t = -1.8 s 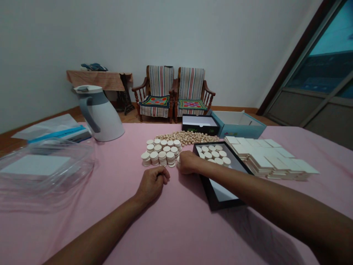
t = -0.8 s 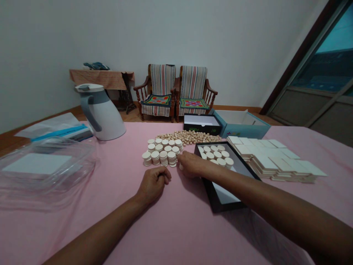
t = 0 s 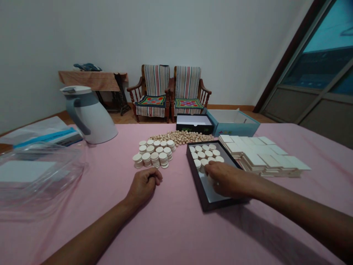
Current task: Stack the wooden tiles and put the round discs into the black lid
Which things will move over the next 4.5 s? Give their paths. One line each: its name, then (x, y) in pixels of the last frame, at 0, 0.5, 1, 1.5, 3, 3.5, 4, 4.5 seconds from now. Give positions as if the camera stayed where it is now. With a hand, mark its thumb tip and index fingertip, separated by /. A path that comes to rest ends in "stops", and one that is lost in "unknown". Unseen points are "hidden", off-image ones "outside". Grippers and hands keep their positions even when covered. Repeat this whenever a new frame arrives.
stack of round wooden discs: (205, 171) (203, 179) (206, 179) (204, 180) (201, 172) stops
stack of round wooden discs: (171, 145) (171, 145) (171, 145) (171, 145) (171, 145) (169, 146) (169, 146) (206, 144)
right hand: (218, 183)/(209, 180) (210, 184)/(200, 179) (217, 179)/(209, 176) (218, 190)/(208, 195) (180, 147)/(170, 139) (173, 152)/(169, 146) (174, 151)/(171, 148) (209, 150)/(203, 146)

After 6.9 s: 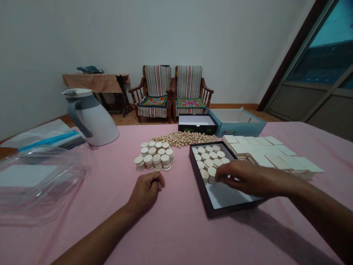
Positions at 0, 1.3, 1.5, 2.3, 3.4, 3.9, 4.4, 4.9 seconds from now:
stack of round wooden discs: (170, 154) (170, 155) (170, 155) (221, 158) (222, 176) stops

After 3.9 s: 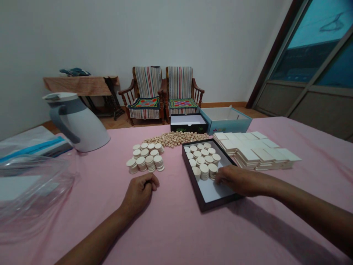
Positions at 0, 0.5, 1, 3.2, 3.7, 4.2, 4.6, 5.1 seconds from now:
stack of round wooden discs: (159, 148) (159, 148) (159, 148) (159, 148) (173, 143) (222, 163) (224, 176) (219, 180)
right hand: (223, 183)/(217, 187) (224, 179)/(219, 185) (198, 156)/(192, 157) (163, 156)/(159, 152) (175, 149)/(175, 145) (226, 169)/(221, 165) (229, 182)/(221, 174) (226, 180)/(221, 174)

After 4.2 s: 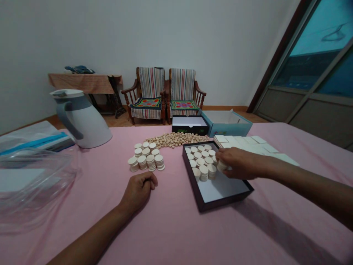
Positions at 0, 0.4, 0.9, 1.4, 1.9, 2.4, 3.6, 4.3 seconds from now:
stack of round wooden discs: (222, 165) (224, 178) (218, 181) (219, 185) (220, 186) (221, 185) (221, 190) (220, 192)
right hand: (226, 171)/(221, 167) (228, 184)/(221, 176) (226, 182)/(221, 176) (223, 184)/(223, 177) (223, 187)/(223, 180) (228, 185)/(226, 184) (233, 184)/(227, 186) (235, 191)/(227, 189)

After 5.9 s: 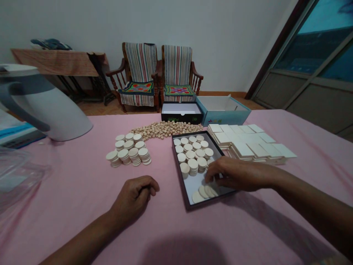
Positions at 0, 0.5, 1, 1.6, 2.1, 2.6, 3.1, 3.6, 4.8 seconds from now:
stack of round wooden discs: (209, 190) (209, 193) (213, 193) (217, 152) (181, 161) (178, 168) (175, 173) (174, 172) (176, 175)
left hand: (145, 191)/(158, 193) (145, 191)/(158, 193) (145, 191)/(158, 192) (144, 191)/(157, 191) (183, 175)/(179, 157) (180, 175)/(176, 166) (182, 179)/(179, 173) stops
right hand: (218, 182)/(208, 186) (225, 190)/(205, 192) (224, 192)/(217, 194) (221, 160)/(220, 159) (181, 170)/(183, 161) (183, 176)/(177, 157) (183, 181)/(174, 165) (183, 181)/(174, 163) (182, 182)/(173, 167)

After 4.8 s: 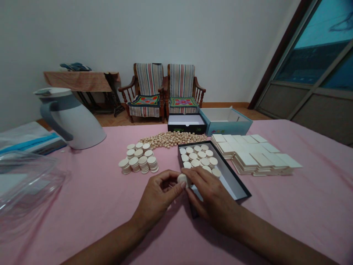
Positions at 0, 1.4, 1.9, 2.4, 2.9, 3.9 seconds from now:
stack of round wooden discs: (183, 180) (222, 173) (219, 171) (217, 172) (216, 172) (215, 170)
left hand: (188, 184)/(187, 180) (167, 188)/(167, 186) (166, 190)/(168, 190) (167, 191)/(169, 192) stops
right hand: (189, 187)/(180, 172) (223, 176)/(223, 173) (220, 174)/(221, 172) (220, 175)/(218, 172) (220, 174)/(216, 170) (228, 165)/(220, 169)

